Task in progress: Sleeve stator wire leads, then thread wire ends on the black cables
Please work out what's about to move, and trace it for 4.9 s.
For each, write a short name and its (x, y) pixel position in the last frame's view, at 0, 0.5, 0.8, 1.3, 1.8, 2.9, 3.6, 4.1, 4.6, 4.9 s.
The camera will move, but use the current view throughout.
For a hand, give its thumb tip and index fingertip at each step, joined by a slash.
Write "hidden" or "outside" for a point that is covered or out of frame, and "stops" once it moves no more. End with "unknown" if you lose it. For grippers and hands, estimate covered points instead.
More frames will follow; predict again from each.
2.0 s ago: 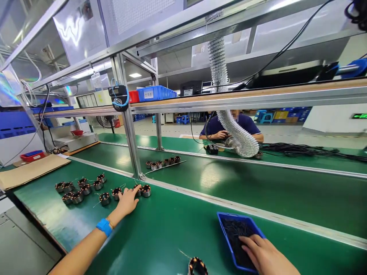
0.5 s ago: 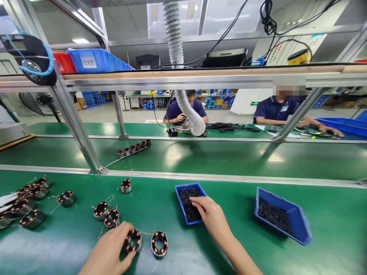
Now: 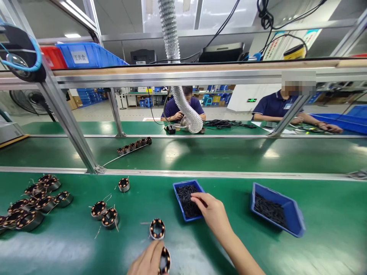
copper-wound stator ring: (162, 261) (159, 242) (160, 244) (160, 243) (158, 244) (150, 202) stops
copper-wound stator ring: (110, 218) (110, 218) (110, 218) (110, 218) (110, 218) (140, 244) (158, 257) (158, 257) (154, 256) (153, 255)
left hand: (157, 257)/(163, 233) (156, 251)/(163, 228) (158, 253)/(164, 229) (158, 255)/(164, 229) (157, 255)/(161, 228) (134, 258)/(145, 247) (149, 267)/(161, 268) (147, 266)/(161, 266) (143, 267)/(158, 263) (142, 267)/(158, 263)
right hand: (193, 195)/(190, 197) (177, 220)/(169, 218) (170, 225)/(161, 223) (167, 231)/(159, 227) (167, 236)/(159, 247) (164, 237)/(163, 229) (162, 233)/(163, 229) (160, 237)/(161, 237) (163, 240)/(159, 239) (162, 242)/(160, 243)

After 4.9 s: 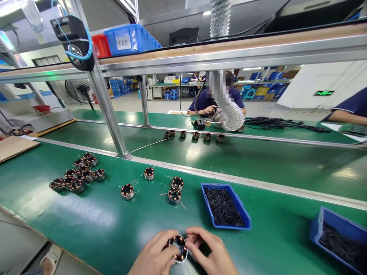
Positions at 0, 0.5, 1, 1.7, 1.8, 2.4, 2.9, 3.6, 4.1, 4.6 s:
copper-wound stator ring: (149, 173) (149, 173) (149, 173) (160, 225) (170, 238) (182, 246) (182, 246) (182, 246) (183, 246) (159, 206)
copper-wound stator ring: (177, 248) (176, 243) (162, 184) (165, 182) stops
left hand: (165, 255)/(181, 257) (166, 245)/(180, 245) (150, 187)/(159, 180) (155, 239)/(163, 234) (162, 250)/(173, 249) (178, 256)/(185, 257) (178, 256)/(184, 257) (180, 256)/(183, 256) (180, 256)/(184, 257) (153, 220)/(158, 209)
right hand: (186, 239)/(184, 239) (196, 233)/(190, 233) (222, 205)/(218, 202) (227, 198)/(222, 201) (229, 197)/(223, 199) (197, 231)/(190, 231) (194, 229)/(187, 231) (196, 229)/(192, 229) (196, 240)/(189, 241) (200, 240)/(196, 239)

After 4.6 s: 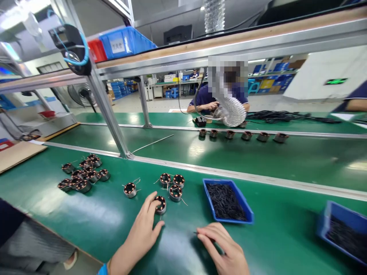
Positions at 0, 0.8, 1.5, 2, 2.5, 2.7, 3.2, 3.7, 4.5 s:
copper-wound stator ring: (160, 204) (153, 191) stops
copper-wound stator ring: (130, 189) (172, 251) (174, 252) (168, 234) (163, 205) (163, 205) (163, 205) (165, 207) (170, 218)
copper-wound stator ring: (103, 175) (103, 175) (103, 175) (103, 175) (102, 175) (102, 176) (144, 226) (160, 243) (160, 243)
left hand: (155, 218)/(159, 207) (164, 261)/(175, 255) (173, 261)/(178, 263) (170, 242)/(173, 241) (113, 176)/(113, 169) (104, 173)/(99, 173) (143, 236)/(143, 225) (162, 210)/(167, 213) (174, 227)/(176, 208)
right hand: (200, 236)/(196, 235) (191, 237)/(187, 244) (191, 246)/(186, 250) (184, 257)/(176, 234) (192, 247)/(186, 232) (192, 236)/(187, 229) (190, 230)/(192, 239) (195, 228)/(194, 239) (180, 206)/(180, 206)

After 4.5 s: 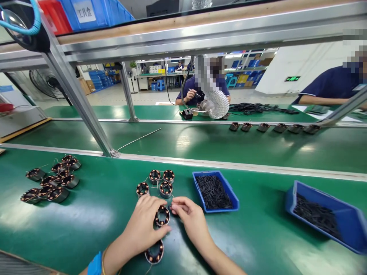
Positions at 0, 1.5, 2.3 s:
copper-wound stator ring: (154, 251) (154, 251) (163, 254)
left hand: (167, 225)/(168, 206) (162, 225)/(167, 204) (161, 264)/(167, 260)
right hand: (172, 204)/(172, 203) (174, 210)/(175, 217) (182, 242)/(178, 244)

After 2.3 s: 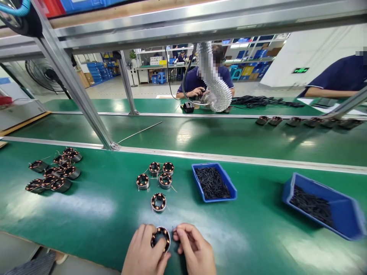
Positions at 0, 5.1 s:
left hand: (159, 248)/(164, 245) (126, 127)/(122, 124)

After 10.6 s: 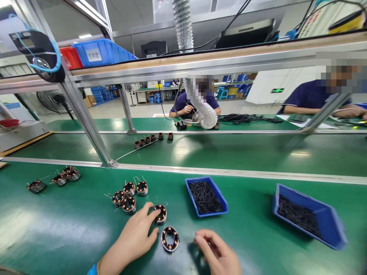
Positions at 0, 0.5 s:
left hand: (151, 229)/(161, 213) (159, 219)/(158, 217)

